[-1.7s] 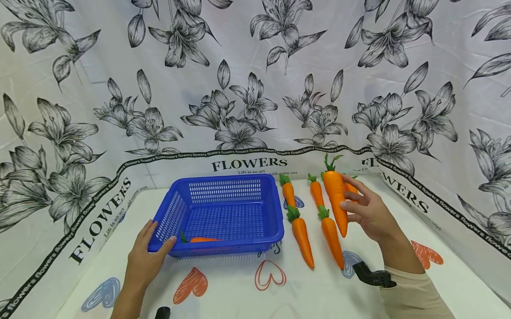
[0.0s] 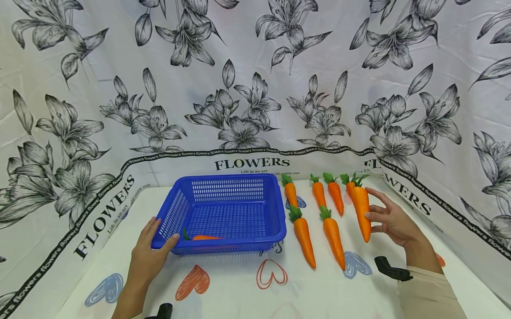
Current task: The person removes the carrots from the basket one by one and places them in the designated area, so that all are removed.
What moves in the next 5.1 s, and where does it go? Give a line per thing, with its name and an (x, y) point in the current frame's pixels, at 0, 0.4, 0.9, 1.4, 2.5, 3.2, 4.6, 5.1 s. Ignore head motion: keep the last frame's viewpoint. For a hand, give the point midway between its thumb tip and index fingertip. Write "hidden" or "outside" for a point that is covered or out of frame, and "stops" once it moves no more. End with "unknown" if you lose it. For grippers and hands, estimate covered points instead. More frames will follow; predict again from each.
orange toy carrot with green top: (362, 211) (358, 219) (353, 231) (351, 236) (346, 228) stops
right hand: (362, 202) (357, 210) (351, 222) (348, 227) (362, 213) (361, 198) (310, 167) (272, 164)

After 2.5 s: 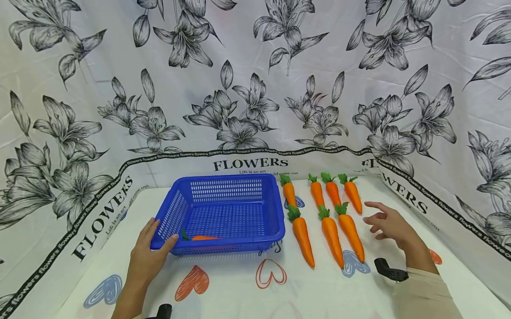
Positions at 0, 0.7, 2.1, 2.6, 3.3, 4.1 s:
right hand: (359, 212) (359, 197) (309, 167) (270, 164) (227, 177) (206, 196)

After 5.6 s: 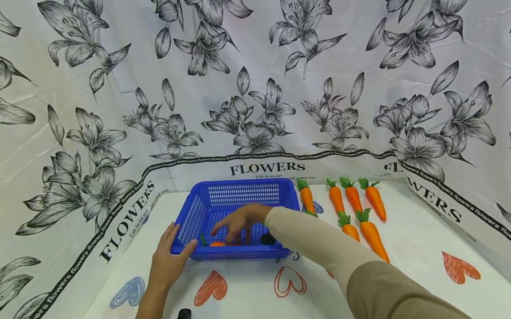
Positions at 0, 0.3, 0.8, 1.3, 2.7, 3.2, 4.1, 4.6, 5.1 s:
orange toy carrot with broad green leaves: (221, 245) (221, 245) (228, 245) (232, 243) (243, 216) (248, 212) (256, 210) (270, 207) (285, 207)
right hand: (212, 244) (213, 247) (217, 248) (217, 245) (227, 209) (235, 202) (248, 194) (263, 192) (279, 190)

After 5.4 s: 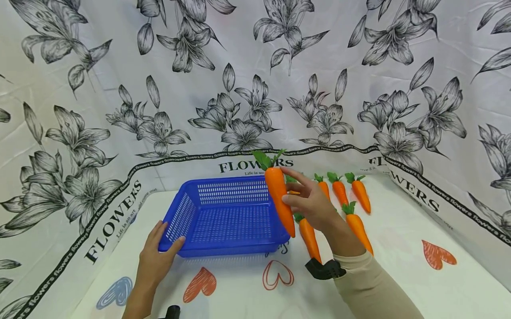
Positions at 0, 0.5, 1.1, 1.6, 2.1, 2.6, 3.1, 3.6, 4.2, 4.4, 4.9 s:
orange toy carrot with broad green leaves: (279, 198) (295, 201) (314, 198) (336, 198) (355, 199) (374, 203) (386, 210) (388, 220) (386, 226) (385, 229) (383, 236)
right hand: (277, 183) (292, 184) (314, 181) (335, 182) (356, 185) (375, 189) (386, 197) (386, 208) (383, 214) (382, 217) (378, 226)

